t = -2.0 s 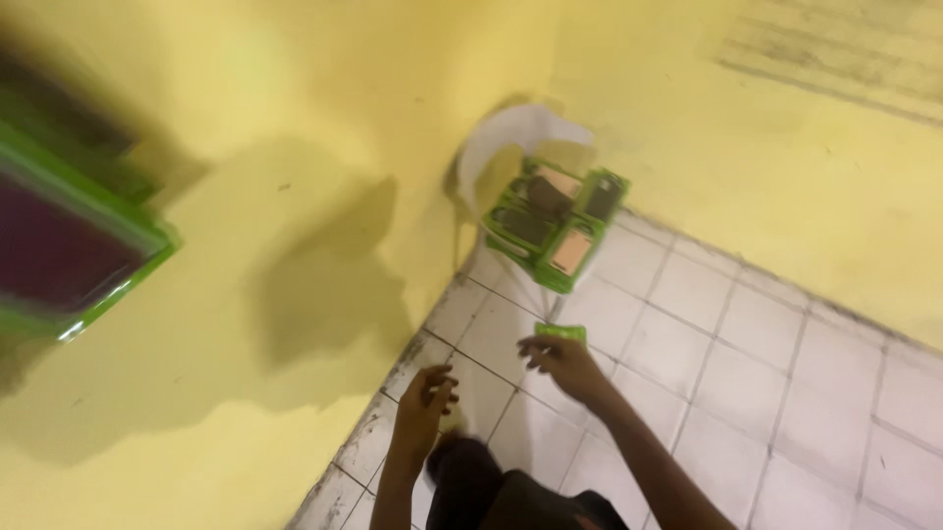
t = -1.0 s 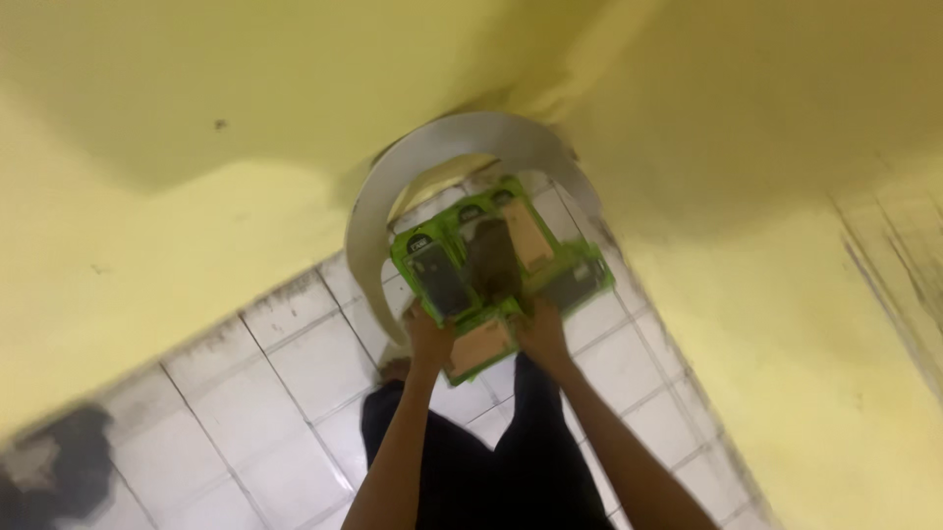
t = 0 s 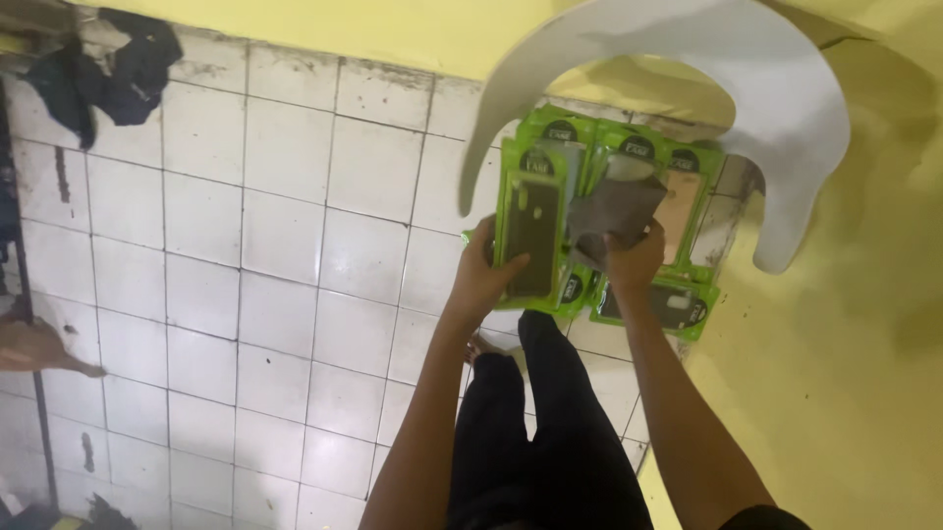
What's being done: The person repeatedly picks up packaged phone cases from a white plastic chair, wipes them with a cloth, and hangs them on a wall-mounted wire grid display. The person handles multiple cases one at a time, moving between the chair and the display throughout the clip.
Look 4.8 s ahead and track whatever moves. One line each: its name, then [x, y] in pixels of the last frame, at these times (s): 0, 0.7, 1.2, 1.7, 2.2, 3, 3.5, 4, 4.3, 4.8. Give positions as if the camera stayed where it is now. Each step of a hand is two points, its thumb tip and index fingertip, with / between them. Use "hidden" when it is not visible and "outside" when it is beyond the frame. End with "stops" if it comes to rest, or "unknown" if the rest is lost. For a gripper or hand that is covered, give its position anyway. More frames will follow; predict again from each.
black phone case in green package: [532, 228] outside outside outside outside outside outside outside [336, 471] [490, 387]
dark gray-brown cloth: [613, 215] outside outside outside outside outside outside outside [489, 337] [596, 227]
left hand: [523, 261]/[506, 219] outside outside outside outside outside outside outside [276, 474]/[317, 431] [434, 377]/[467, 358]
right hand: [606, 236]/[647, 218] outside outside outside outside outside outside outside/[346, 528] [508, 322]/[510, 299] [620, 226]/[623, 209]

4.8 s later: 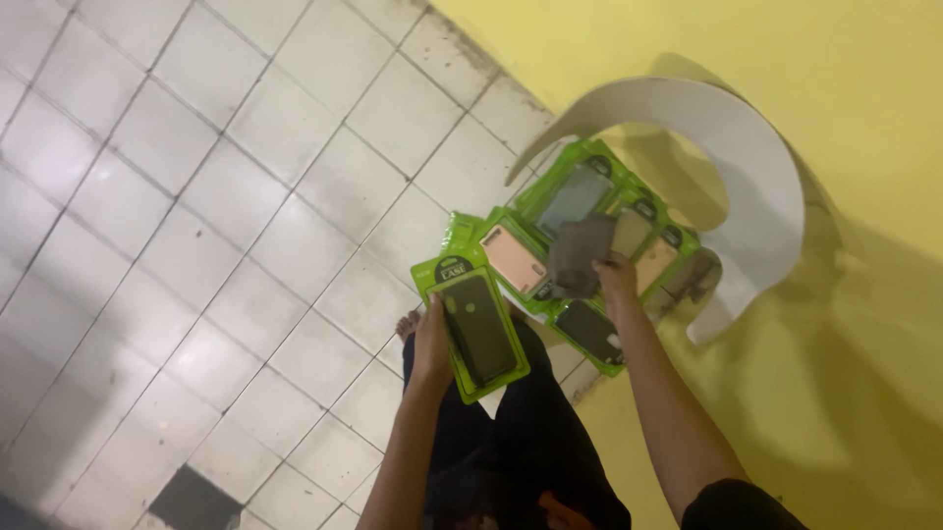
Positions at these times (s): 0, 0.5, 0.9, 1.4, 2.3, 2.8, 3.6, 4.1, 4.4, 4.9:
black phone case in green package: [471, 324] [463, 390] [409, 468] outside [76, 341] outside outside outside hidden hidden
dark gray-brown cloth: [581, 255] [591, 251] [495, 256] stops
left hand: [430, 298]/[453, 301] [410, 383]/[440, 359] [374, 479]/[382, 431] outside/[278, 523] [62, 363]/[55, 349] outside outside outside unknown
right hand: [594, 264]/[599, 254] [586, 269]/[591, 248] [418, 476]/[403, 438] outside [79, 312]/[79, 305] outside outside outside unknown

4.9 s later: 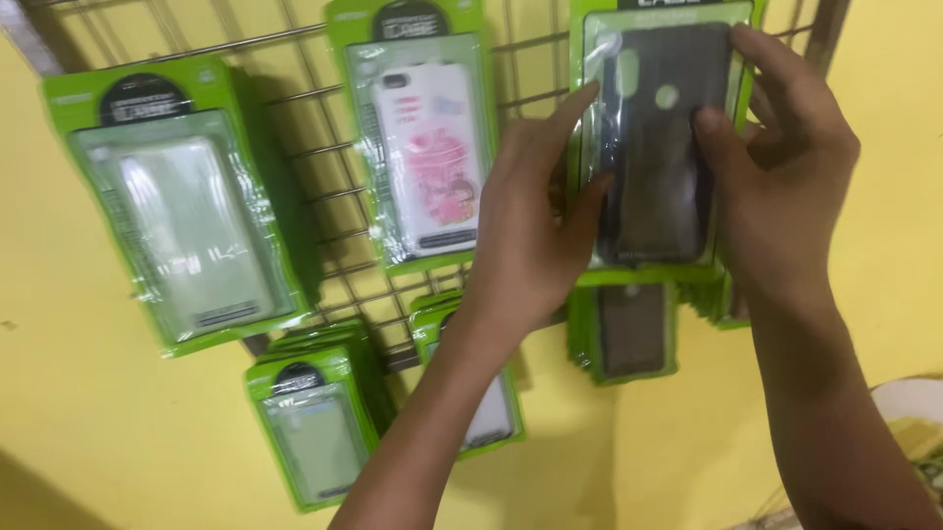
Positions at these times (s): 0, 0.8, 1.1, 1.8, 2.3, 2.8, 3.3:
black phone case in green package: [660, 125] [665, 101] [641, 111] hidden hidden hidden hidden
left hand: [601, 184]/[590, 87] [618, 148]/[614, 61] [595, 138]/[585, 60] [693, 470]/[657, 433] outside outside outside
right hand: [701, 116]/[739, 31] [688, 73]/[723, 9] [665, 84]/[674, 22] [611, 407]/[615, 361] outside outside outside

